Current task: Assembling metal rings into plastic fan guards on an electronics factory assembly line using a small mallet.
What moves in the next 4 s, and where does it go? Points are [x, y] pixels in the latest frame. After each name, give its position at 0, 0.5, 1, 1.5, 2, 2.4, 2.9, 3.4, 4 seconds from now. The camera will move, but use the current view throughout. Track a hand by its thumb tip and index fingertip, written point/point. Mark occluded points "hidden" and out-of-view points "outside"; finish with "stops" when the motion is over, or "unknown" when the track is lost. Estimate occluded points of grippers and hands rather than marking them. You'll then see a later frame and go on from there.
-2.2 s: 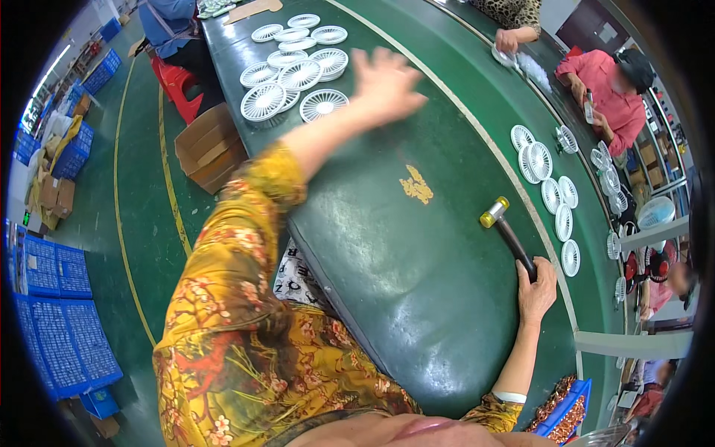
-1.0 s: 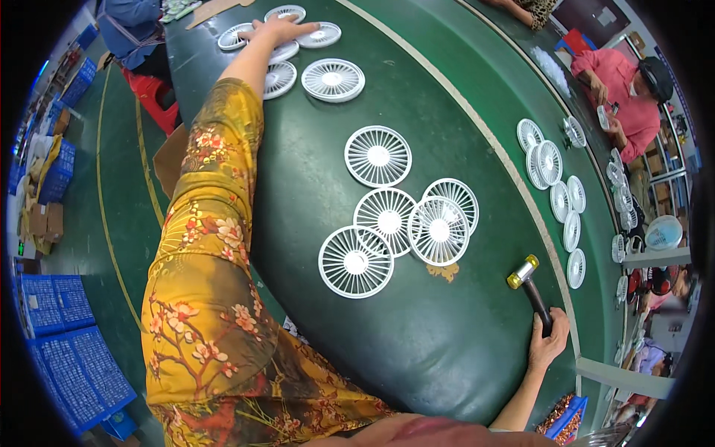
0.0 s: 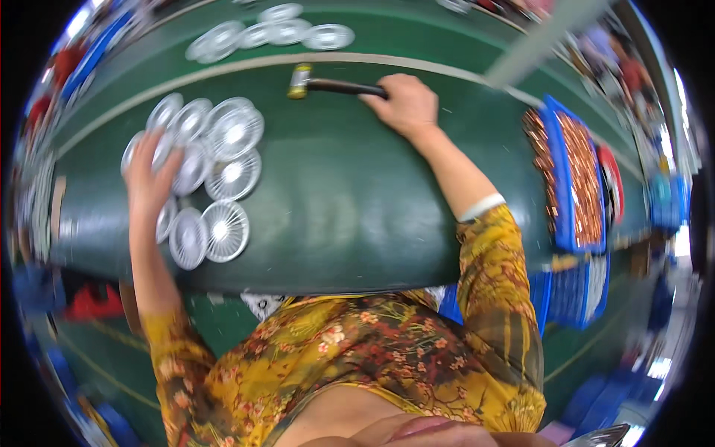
yellow-headed mallet with black handle: [341, 86] [420, 122] stops
white round plastic fan guard: [236, 133] [236, 133] [236, 133] [233, 92] [355, 183] [351, 189] [368, 208] [372, 228] [390, 209]
white round plastic fan guard: [190, 168] [192, 147] stops
white round plastic fan guard: [163, 218] [157, 197] stops
white round plastic fan guard: [190, 121] [200, 110] stops
white round plastic fan guard: [125, 157] [162, 142] stops
small copper-colored metal ring: hidden hidden hidden [499, 119] [454, 171] [445, 174] [375, 213] [376, 229] hidden
small copper-colored metal ring: hidden hidden hidden hidden [448, 182] [433, 183] [429, 196] [429, 196] hidden
left hand: [176, 153]/[161, 128] [230, 201]/[222, 166] [255, 152]/[243, 128] [242, 105]/[233, 90] [353, 191]/[352, 178] [353, 196]/[349, 186] [352, 212]/[356, 198] [364, 237]/[363, 199] [390, 239]/[406, 209]
right hand: [367, 98]/[385, 93] [518, 126]/[526, 122] [531, 141]/[538, 139] [497, 121]/[502, 123] [447, 184]/[454, 181] [439, 185]/[444, 180] [373, 225]/[379, 223] [374, 238]/[374, 220] [429, 198]/[432, 197]

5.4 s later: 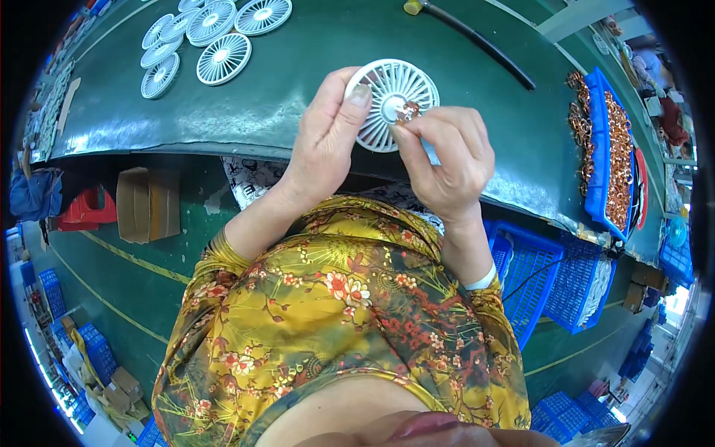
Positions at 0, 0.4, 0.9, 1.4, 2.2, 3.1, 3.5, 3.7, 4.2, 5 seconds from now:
white round plastic fan guard: [391, 105] [393, 110] [366, 126] [397, 129] [416, 163] [437, 152] [433, 149] [428, 143] [425, 145] [440, 182]
small copper-colored metal ring: [408, 112] [399, 113] [374, 131] [401, 127] [421, 171] [445, 154] [450, 150] [451, 151] [437, 147] [450, 183]
left hand: [362, 88]/[375, 78] [372, 101]/[374, 80] [366, 123]/[361, 92] [385, 120]/[386, 103] [401, 157]/[400, 124] [422, 138]/[425, 128] [421, 137]/[424, 125] [417, 140]/[418, 119] [417, 136]/[419, 124] [425, 189]/[431, 144]
right hand: [397, 126]/[413, 128] [386, 117]/[410, 97] [386, 132]/[391, 83] [394, 142]/[405, 110] [406, 165]/[408, 142] [431, 169]/[447, 164] [433, 161]/[453, 163] [434, 164]/[448, 161] [428, 161]/[437, 156] [432, 198]/[430, 157]

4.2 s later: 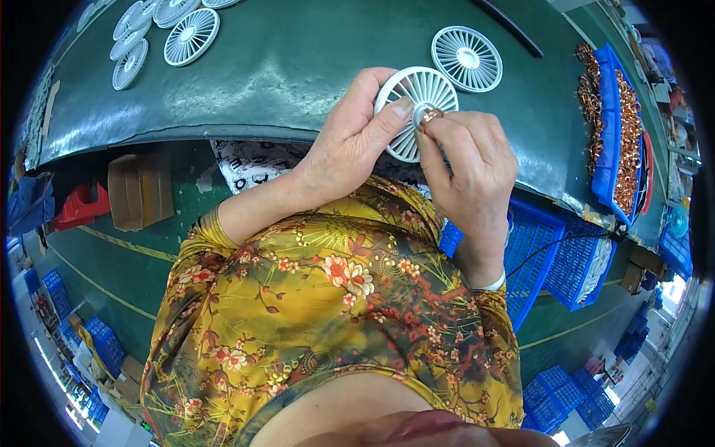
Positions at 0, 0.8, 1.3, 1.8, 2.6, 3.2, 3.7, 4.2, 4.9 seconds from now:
white round plastic fan guard: [417, 114] [430, 159] [462, 173] [368, 12] [374, 17] stops
white round plastic fan guard: [191, 37] [191, 37] [191, 37] [191, 37] [182, 40] [241, 44] [384, 76] [400, 100] [287, 20]
small copper-colored metal ring: [430, 117] [426, 161] hidden hidden hidden hidden hidden hidden hidden
small copper-colored metal ring: hidden hidden hidden hidden [558, 126] [509, 111] [398, 79] [404, 102] [292, 24]
left hand: [408, 104]/[410, 89] [418, 166]/[425, 112] [437, 185]/[461, 139] [380, 38]/[383, 7] [205, 33]/[171, 28] [224, 26]/[217, 42] [361, 63]/[360, 63] [390, 111]/[397, 54] [285, 37]/[279, 4]
right hand: [422, 132]/[432, 126] [426, 176]/[423, 129] [449, 176]/[481, 129] [575, 147]/[576, 159] [554, 130]/[563, 128] [493, 120]/[511, 122] [386, 98]/[401, 92] [395, 119]/[405, 84] [589, 144]/[596, 148]

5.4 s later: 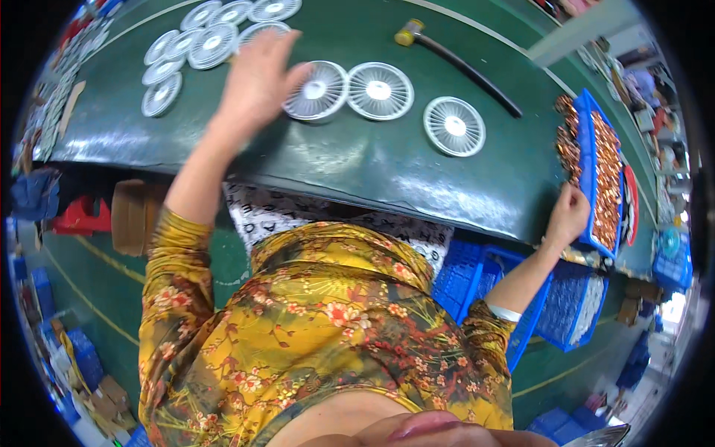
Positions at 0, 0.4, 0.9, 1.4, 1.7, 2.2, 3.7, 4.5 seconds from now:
white round plastic fan guard: [261, 40] [252, 24] [374, 106] [417, 148] [413, 157] [387, 161] hidden [290, 88]
white round plastic fan guard: [212, 45] [212, 45] [212, 45] [212, 45] [212, 45] [212, 45] [312, 97] [375, 142]
small copper-colored metal ring: hidden [544, 176] [510, 163] [421, 152] [410, 157] [387, 169] hidden hidden
small copper-colored metal ring: hidden hidden hidden hidden hidden hidden [443, 161] [382, 146]
left hand: [305, 66]/[292, 34] [251, 38]/[243, 25] [337, 100]/[345, 85] [404, 149]/[405, 125] [396, 149]/[406, 126] [370, 159]/[369, 121] [299, 94]/[278, 102] [364, 133]/[363, 111]
right hand: [566, 184]/[567, 189] [541, 176]/[545, 182] [500, 173]/[510, 175] [415, 163]/[425, 161] [403, 175]/[420, 147] [446, 176]/[465, 146] [427, 172]/[442, 167] [378, 157]/[391, 142]

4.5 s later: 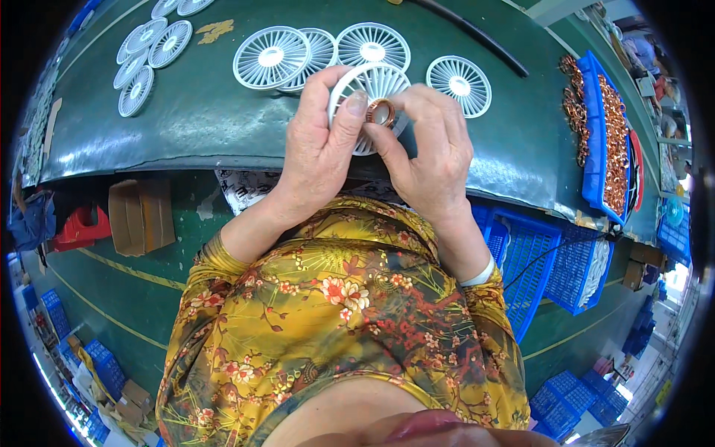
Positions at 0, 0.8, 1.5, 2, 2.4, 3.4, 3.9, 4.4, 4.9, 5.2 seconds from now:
white round plastic fan guard: [372, 108] [331, 101] [212, 70] stops
white round plastic fan guard: [170, 44] [170, 44] [170, 44] [145, 38] [384, 86] [422, 166] [534, 171] [523, 119] stops
white round plastic fan guard: [136, 91] [136, 91] [136, 91] [136, 91] [136, 91] [136, 91] [136, 91] [136, 91] [117, 105] [219, 83]
small copper-colored metal ring: [381, 113] [345, 114] hidden hidden hidden hidden hidden hidden hidden hidden
small copper-colored metal ring: hidden hidden hidden [553, 129] [451, 118] [417, 163] hidden hidden hidden hidden
small copper-colored metal ring: hidden hidden hidden hidden hidden hidden hidden hidden [550, 138] [515, 128]
left hand: [359, 100]/[356, 76] [320, 117]/[298, 67] [204, 38]/[179, 28] [141, 41]/[137, 40] [343, 68]/[365, 61] [417, 159]/[419, 127] [521, 168]/[542, 155] [385, 22]/outside [125, 107]/[119, 112] [229, 96]/[216, 81]
right hand: [377, 125]/[391, 107] [522, 117]/[535, 95] [572, 141]/[575, 149] [544, 136]/[551, 134] [441, 130]/[457, 128] [415, 179]/[418, 150] [571, 140]/[576, 151] [569, 135]/[571, 145] [547, 143]/[550, 140] [497, 138]/[513, 138]

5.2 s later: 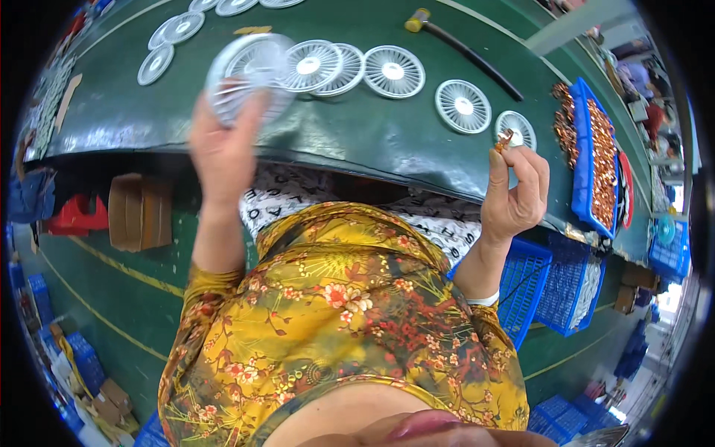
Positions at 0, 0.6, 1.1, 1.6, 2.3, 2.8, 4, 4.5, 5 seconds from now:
yellow-headed mallet with black handle: [467, 51] [467, 51] [467, 51] [467, 51] [570, 134] [558, 184] [496, 150] [481, 145] [485, 143]
white round plastic fan guard: [252, 80] [393, 124] [411, 170] [219, 52] [188, 81] stops
small copper-colored metal ring: [504, 140] [404, 128] [412, 171] [225, 51] hidden hidden hidden hidden hidden
left hand: [259, 95]/[248, 79] [383, 136]/[380, 113] [410, 173]/[415, 134] [223, 63]/[198, 36] [457, 132]/[475, 97] [491, 156]/[517, 100] [436, 136]/[464, 66] [442, 142]/[465, 67] [400, 118]/[416, 52]
right hand: [488, 149]/[502, 148] [399, 144]/[407, 138] [411, 184]/[412, 155] [495, 79]/[498, 63] [548, 166]/[552, 149] [529, 233]/[538, 211] [504, 211]/[510, 185] [502, 195]/[498, 170] [500, 191]/[495, 173]

